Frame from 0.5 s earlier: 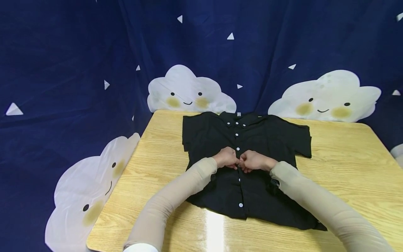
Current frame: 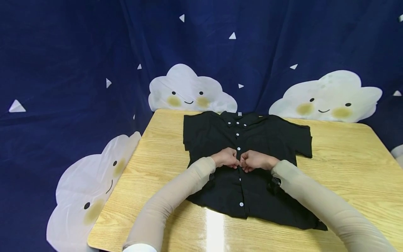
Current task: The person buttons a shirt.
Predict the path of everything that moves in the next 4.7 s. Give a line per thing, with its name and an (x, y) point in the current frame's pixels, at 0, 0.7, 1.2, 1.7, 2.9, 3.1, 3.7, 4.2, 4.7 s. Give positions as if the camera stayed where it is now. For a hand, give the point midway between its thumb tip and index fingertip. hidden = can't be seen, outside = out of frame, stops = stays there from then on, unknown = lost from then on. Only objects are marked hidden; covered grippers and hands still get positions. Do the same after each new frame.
left hand: (238, 162) (238, 164) (238, 164) (238, 167) (239, 176) (240, 176) (242, 184) stops
right hand: (244, 166) (245, 167) (244, 166) (244, 167) (244, 182) (244, 183) stops

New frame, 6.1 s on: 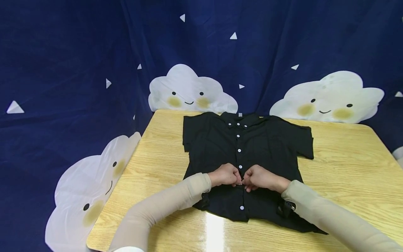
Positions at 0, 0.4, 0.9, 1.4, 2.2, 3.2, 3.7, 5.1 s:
left hand: (241, 183) (240, 183) (239, 183) (238, 183) (239, 180) (239, 182) (238, 184) (240, 197)
right hand: (245, 184) (246, 184) (246, 187) (245, 187) (244, 187) (245, 187) (245, 187) (247, 204)

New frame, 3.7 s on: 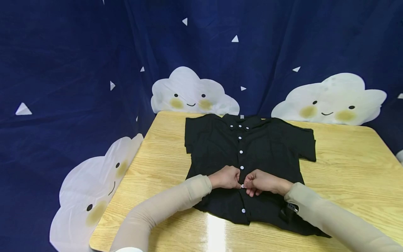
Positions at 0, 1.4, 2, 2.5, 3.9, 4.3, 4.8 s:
left hand: (240, 185) (242, 199) (242, 205) (244, 213) (246, 212) stops
right hand: (247, 188) (248, 205) (252, 206) (251, 212) (254, 218) (253, 217) (252, 215)

